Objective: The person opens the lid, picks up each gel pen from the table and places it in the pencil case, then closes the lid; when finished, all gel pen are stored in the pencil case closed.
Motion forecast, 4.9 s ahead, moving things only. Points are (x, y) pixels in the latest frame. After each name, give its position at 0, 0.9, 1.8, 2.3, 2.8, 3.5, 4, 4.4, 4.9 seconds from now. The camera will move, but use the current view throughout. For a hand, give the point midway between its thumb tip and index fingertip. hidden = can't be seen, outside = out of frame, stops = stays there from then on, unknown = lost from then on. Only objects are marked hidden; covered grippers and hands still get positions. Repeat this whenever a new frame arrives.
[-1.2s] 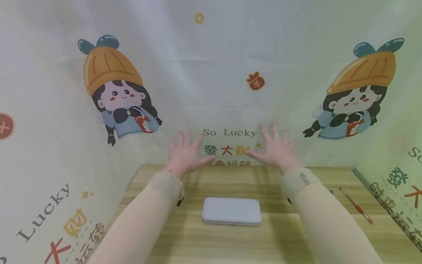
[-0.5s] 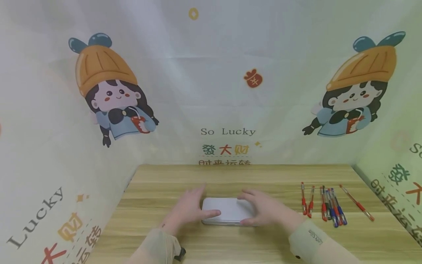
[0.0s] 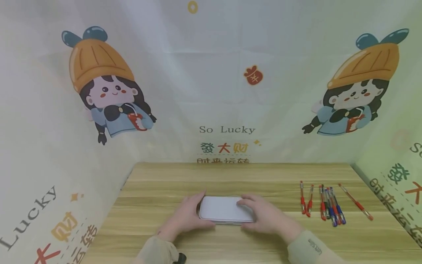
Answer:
white pencil case: (227, 210) (227, 210) (229, 210) (230, 205) (230, 201) stops
right hand: (233, 208) (234, 207) (236, 198) (236, 182) (234, 171) (233, 172) (249, 167) (276, 166) (317, 175)

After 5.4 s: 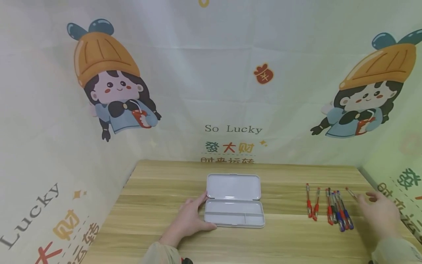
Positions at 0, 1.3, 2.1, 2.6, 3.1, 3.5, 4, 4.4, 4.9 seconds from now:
red gel pen: (362, 204) (364, 206) (332, 189) (295, 183) (263, 189) (248, 197) (237, 204) (237, 208) (237, 208)
right hand: (349, 189) (352, 208) (321, 188) (285, 183) (260, 189) (246, 195) (236, 200) stops

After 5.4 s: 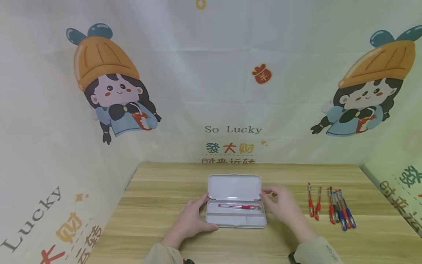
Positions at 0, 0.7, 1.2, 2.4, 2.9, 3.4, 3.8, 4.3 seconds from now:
blue gel pen: (348, 209) hidden hidden (347, 208) (347, 208) (337, 198) (309, 192) (274, 191)
right hand: (253, 189) (304, 182) (331, 190) (335, 206) (337, 209) (327, 197) (298, 189) (267, 190)

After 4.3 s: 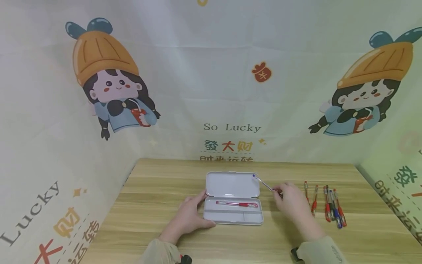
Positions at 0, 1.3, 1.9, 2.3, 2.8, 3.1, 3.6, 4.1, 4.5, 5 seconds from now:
blue gel pen: (272, 189) (235, 207) stops
right hand: (264, 187) (232, 201) (233, 201) (233, 197) (259, 180) (275, 177) (297, 176) (318, 184) (325, 190) (329, 203)

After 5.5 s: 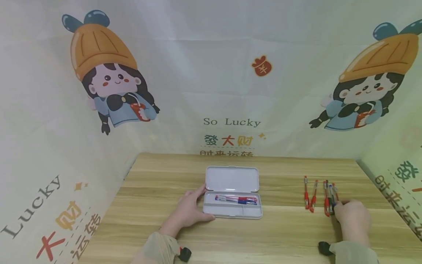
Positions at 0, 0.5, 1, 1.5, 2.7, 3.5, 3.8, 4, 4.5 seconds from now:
red gel pen: (338, 200) (337, 198) (314, 185) (276, 182) (236, 198) (235, 202) stops
right hand: (326, 200) (325, 196) (303, 182) (267, 180) (233, 194) (231, 197) (231, 195) (233, 192) (243, 182)

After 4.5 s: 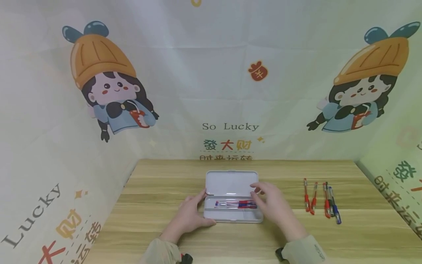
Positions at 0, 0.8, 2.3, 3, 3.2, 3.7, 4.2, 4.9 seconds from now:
blue gel pen: (336, 207) (336, 207) (334, 203) (334, 204) (334, 204) (329, 195) (302, 188) (262, 188)
right hand: (243, 186) (285, 174) (320, 195) (319, 199) (320, 198) (313, 189) (289, 183) (253, 186)

